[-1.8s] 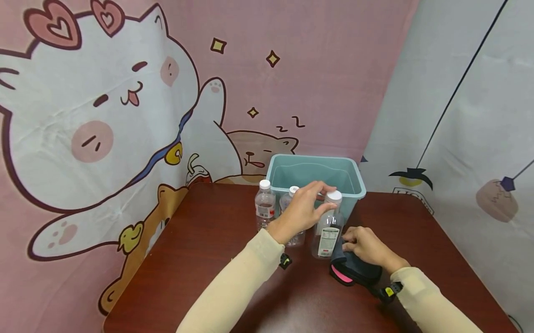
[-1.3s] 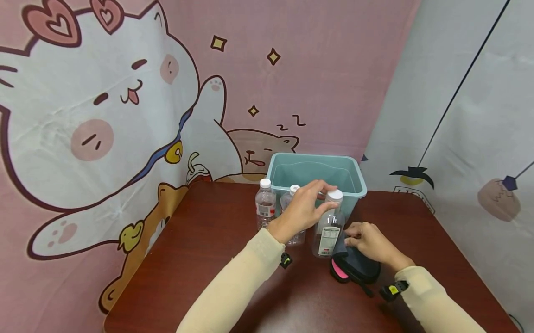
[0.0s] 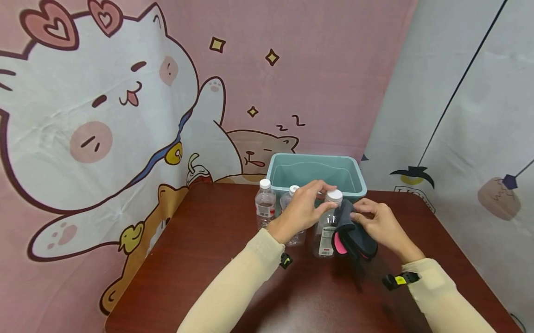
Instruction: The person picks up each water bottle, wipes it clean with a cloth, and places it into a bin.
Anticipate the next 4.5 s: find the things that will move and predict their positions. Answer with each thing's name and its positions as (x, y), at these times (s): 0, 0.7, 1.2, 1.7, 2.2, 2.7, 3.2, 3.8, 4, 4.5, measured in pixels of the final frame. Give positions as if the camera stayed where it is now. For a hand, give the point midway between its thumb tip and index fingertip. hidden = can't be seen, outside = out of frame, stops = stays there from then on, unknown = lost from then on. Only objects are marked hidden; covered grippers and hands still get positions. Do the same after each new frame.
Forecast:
dark gray and pink cloth: (352, 235) (348, 222) (349, 224) (357, 225) (359, 225) (361, 223) (364, 220) (349, 225) (345, 225) (345, 229)
right hand: (354, 215) (351, 201) (355, 204) (365, 205) (368, 205) (371, 205) (373, 202) (351, 204) (346, 204) (348, 212)

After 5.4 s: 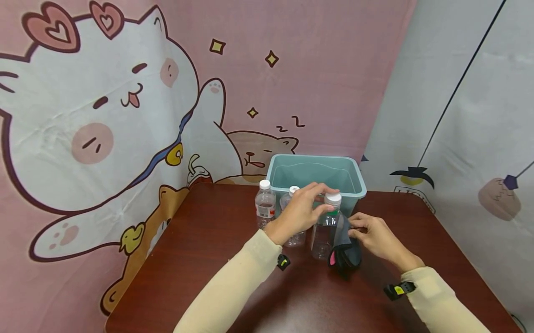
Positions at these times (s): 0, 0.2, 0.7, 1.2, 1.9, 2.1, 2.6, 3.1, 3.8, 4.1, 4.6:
dark gray and pink cloth: (345, 250) (348, 255) (353, 264) (354, 263) (351, 248) (351, 238) (346, 226) (343, 227) (350, 236) (351, 244) (354, 260)
right hand: (352, 232) (350, 236) (355, 250) (349, 245) (353, 226) (355, 219) (351, 206) (347, 208) (350, 219) (353, 227) (351, 242)

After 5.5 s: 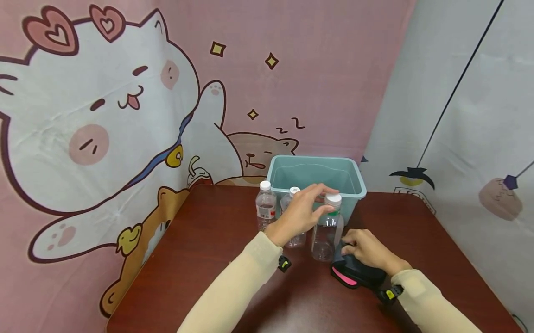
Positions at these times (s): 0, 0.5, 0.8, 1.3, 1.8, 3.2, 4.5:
dark gray and pink cloth: (355, 268) (354, 264) (352, 257) (349, 243) (342, 237) (348, 244) (353, 269)
right hand: (349, 253) (347, 241) (349, 234) (351, 219) (346, 210) (351, 228) (345, 252)

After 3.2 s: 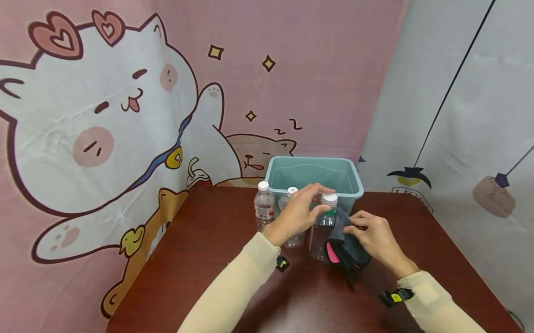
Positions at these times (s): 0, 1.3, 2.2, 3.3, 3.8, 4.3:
dark gray and pink cloth: (345, 243) (351, 269) (350, 249) (349, 229) (356, 226) (350, 227)
right hand: (349, 228) (343, 251) (350, 223) (351, 205) (362, 203) (355, 205)

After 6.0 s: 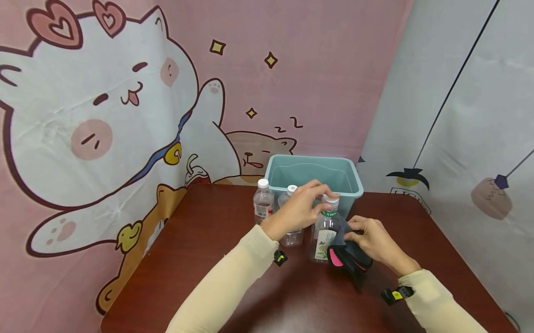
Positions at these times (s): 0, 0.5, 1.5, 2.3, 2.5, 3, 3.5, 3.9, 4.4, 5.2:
dark gray and pink cloth: (348, 254) (350, 267) (348, 263) (347, 235) (344, 229) (337, 228) (343, 235) (348, 247) (350, 268) (350, 267)
right hand: (347, 236) (342, 253) (344, 241) (347, 215) (345, 209) (342, 208) (345, 216) (349, 230) (347, 254) (345, 250)

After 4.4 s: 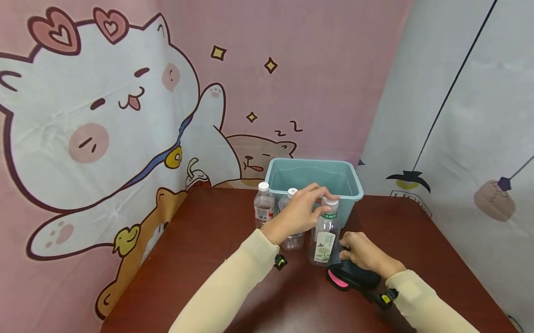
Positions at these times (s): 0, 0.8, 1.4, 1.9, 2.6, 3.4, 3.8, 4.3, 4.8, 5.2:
dark gray and pink cloth: (351, 271) (351, 270) (348, 255) (342, 234) (340, 234) (348, 260) (352, 274) (351, 273) (349, 265) (348, 244)
right hand: (348, 257) (346, 253) (349, 234) (344, 212) (345, 215) (349, 240) (348, 258) (348, 257) (347, 241) (348, 225)

